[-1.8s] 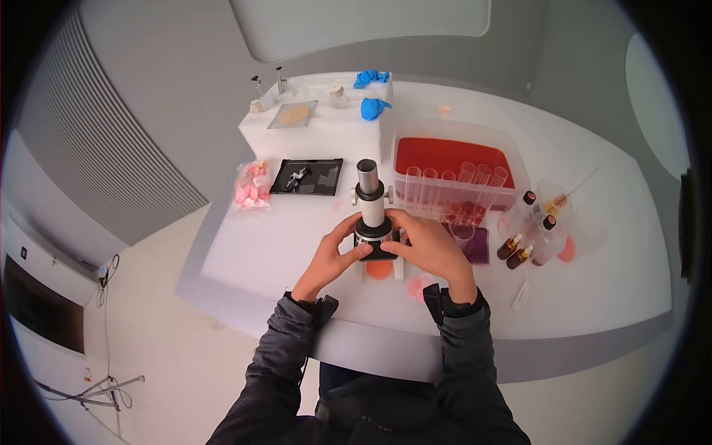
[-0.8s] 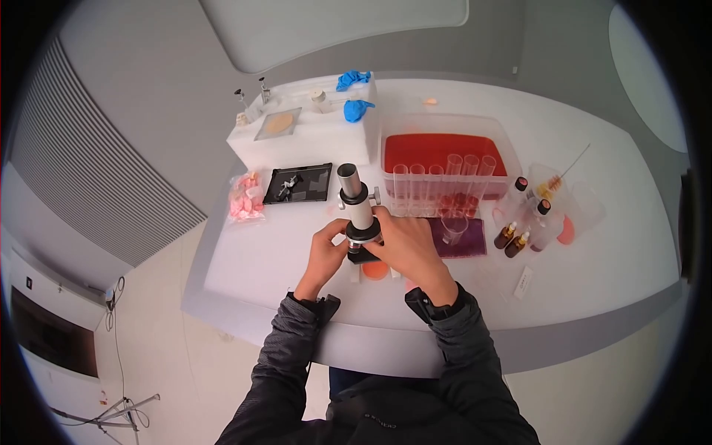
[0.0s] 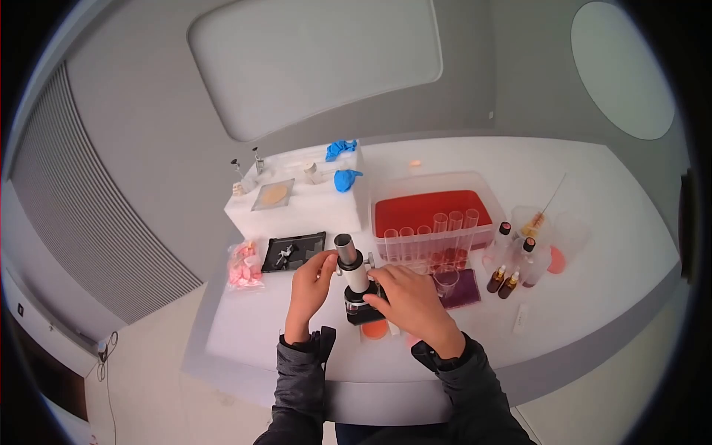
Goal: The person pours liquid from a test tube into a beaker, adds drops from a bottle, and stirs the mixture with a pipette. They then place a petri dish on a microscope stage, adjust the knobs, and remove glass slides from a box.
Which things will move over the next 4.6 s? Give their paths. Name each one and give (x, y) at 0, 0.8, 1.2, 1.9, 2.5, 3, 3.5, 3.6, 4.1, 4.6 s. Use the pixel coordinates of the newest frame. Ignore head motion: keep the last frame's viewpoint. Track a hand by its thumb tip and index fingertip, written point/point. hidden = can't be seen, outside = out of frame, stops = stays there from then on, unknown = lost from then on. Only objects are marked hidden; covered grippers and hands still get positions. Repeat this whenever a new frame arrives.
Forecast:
left hand: (333, 258)/(335, 255) (338, 266)/(341, 258) (338, 268)/(338, 261) (338, 271)/(334, 258) (337, 270)/(336, 258) (335, 269)/(335, 257) (342, 268)/(338, 259) stops
right hand: (371, 298)/(374, 275) (367, 285)/(358, 261) (375, 282)/(359, 260) (377, 281)/(360, 264) (333, 356)/(330, 342) (315, 367)/(307, 351) (367, 312)/(349, 298) (380, 292)/(361, 273) (382, 287)/(356, 266) (381, 286)/(356, 267)

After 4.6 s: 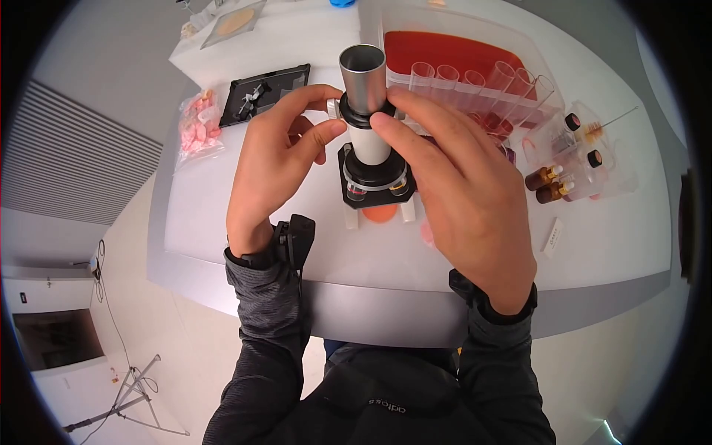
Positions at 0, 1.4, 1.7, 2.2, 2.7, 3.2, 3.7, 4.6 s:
left hand: (341, 123)/(336, 99) (337, 109)/(342, 99) (328, 101)/(349, 109) (326, 93)/(357, 104) (326, 93)/(352, 102) (328, 89)/(359, 116) (280, 245)/(285, 258) (281, 279)/(285, 283)
right hand: (427, 165)/(388, 121) (420, 164)/(407, 99) (417, 174)/(399, 109) (412, 183)/(400, 113) (413, 185)/(404, 120) (410, 186)/(406, 131) (434, 331)/(439, 323) (437, 325)/(447, 327)

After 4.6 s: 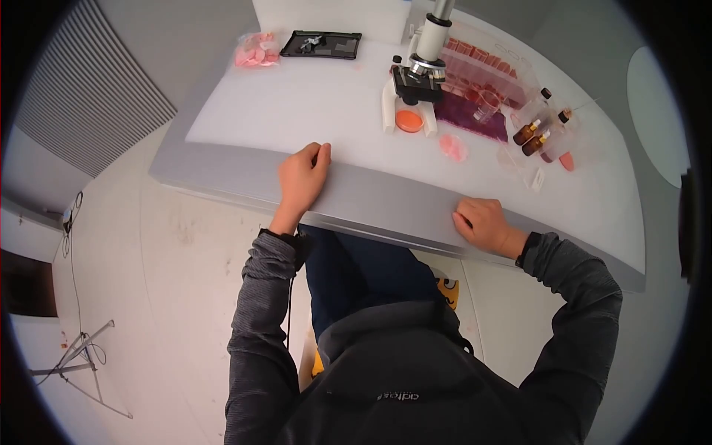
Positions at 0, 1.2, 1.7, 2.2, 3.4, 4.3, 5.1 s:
left hand: (327, 145)/(322, 160) (324, 145)/(320, 161) (328, 143)/(324, 160) (327, 144)/(323, 162) (416, 28)/(410, 25) (412, 24)/(407, 36) (412, 29)/(409, 35)
right hand: (458, 215)/(467, 217) (459, 215)/(468, 217) (461, 215)/(471, 217) (461, 213)/(469, 216) (444, 70)/(447, 49) (436, 77)/(432, 52) (433, 83)/(429, 56)

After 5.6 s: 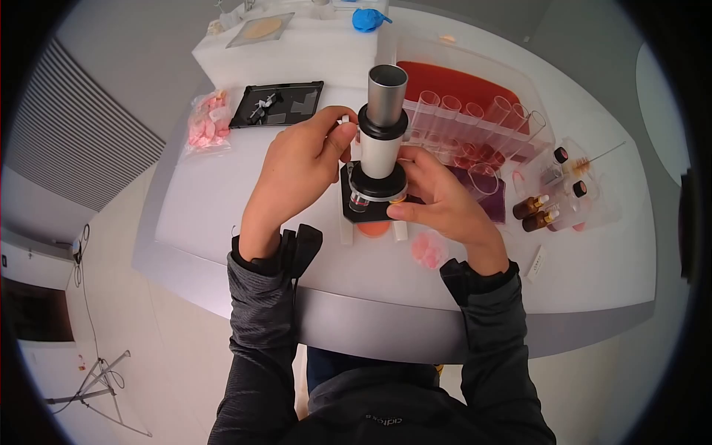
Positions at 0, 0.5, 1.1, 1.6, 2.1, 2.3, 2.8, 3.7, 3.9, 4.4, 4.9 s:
left hand: (352, 124)/(354, 126) (351, 124)/(354, 126) (352, 125)/(355, 126) (351, 128)/(353, 126) (354, 130)/(354, 123) (355, 131)/(355, 124) (357, 132)/(355, 125) (356, 130)/(355, 130) (354, 124)/(349, 132) (354, 128)/(347, 133) (349, 120)/(348, 145)
right hand: (390, 212)/(383, 157) (392, 211)/(383, 156) (402, 208)/(385, 154) (401, 212)/(383, 155) (398, 216)/(384, 155) (395, 223)/(385, 156) (356, 223)/(391, 159) (385, 213)/(396, 164) (387, 219)/(393, 162) (394, 219)/(397, 163) (405, 208)/(408, 171)

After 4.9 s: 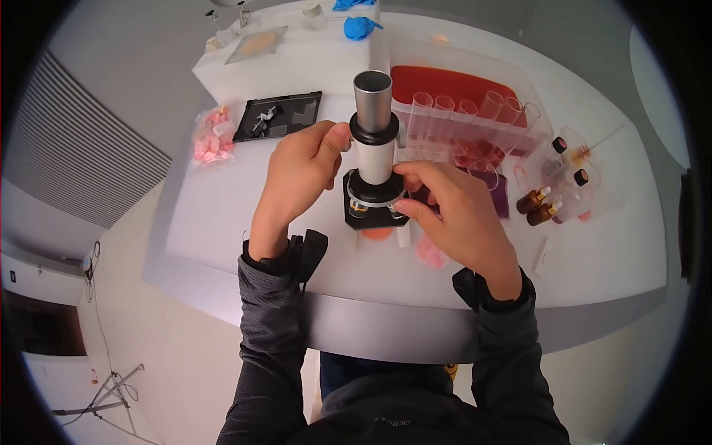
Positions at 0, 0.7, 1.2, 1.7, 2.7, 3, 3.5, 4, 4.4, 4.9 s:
left hand: (342, 126)/(345, 150) (353, 149)/(344, 127) (344, 147)/(341, 126) (352, 145)/(344, 127) (347, 148)/(344, 125) (348, 143)/(344, 126) (348, 151)/(342, 128) (354, 153)/(346, 127) (346, 156)/(339, 125) (347, 155)/(337, 124)
right hand: (402, 207)/(402, 170) (403, 212)/(406, 175) (401, 211)/(406, 178) (403, 211)/(405, 177) (403, 211)/(403, 180) (406, 212)/(404, 180) (408, 225)/(403, 181) (415, 210)/(409, 190) (411, 222)/(401, 181) (411, 218)/(401, 180)

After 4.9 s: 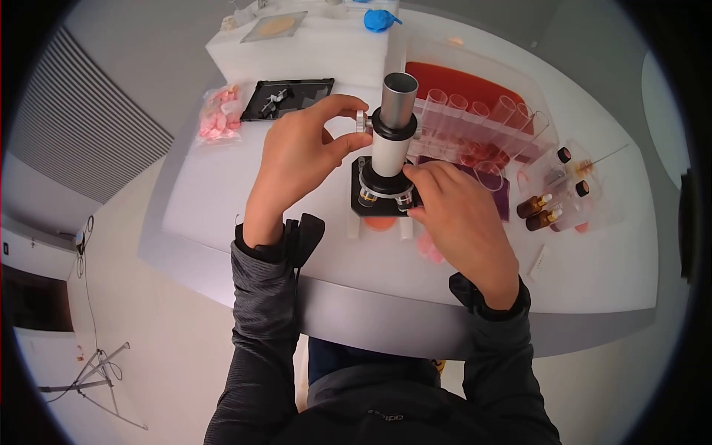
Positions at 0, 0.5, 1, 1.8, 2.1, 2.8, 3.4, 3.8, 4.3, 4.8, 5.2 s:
left hand: (363, 141)/(355, 110) (369, 139)/(359, 113) (366, 131)/(359, 114) (366, 131)/(360, 115) (365, 125)/(357, 119) (365, 125)/(357, 121) (361, 121)/(359, 120) (362, 128)/(361, 113) (367, 120)/(362, 121) (364, 111)/(355, 138) (365, 111)/(357, 138)
right hand: (420, 208)/(414, 170) (425, 203)/(415, 171) (409, 215)/(411, 167) (400, 213)/(405, 153) (398, 212)/(404, 153) (400, 211)/(403, 156) (404, 205)/(412, 161) (402, 212)/(410, 158) (402, 216)/(405, 152) stops

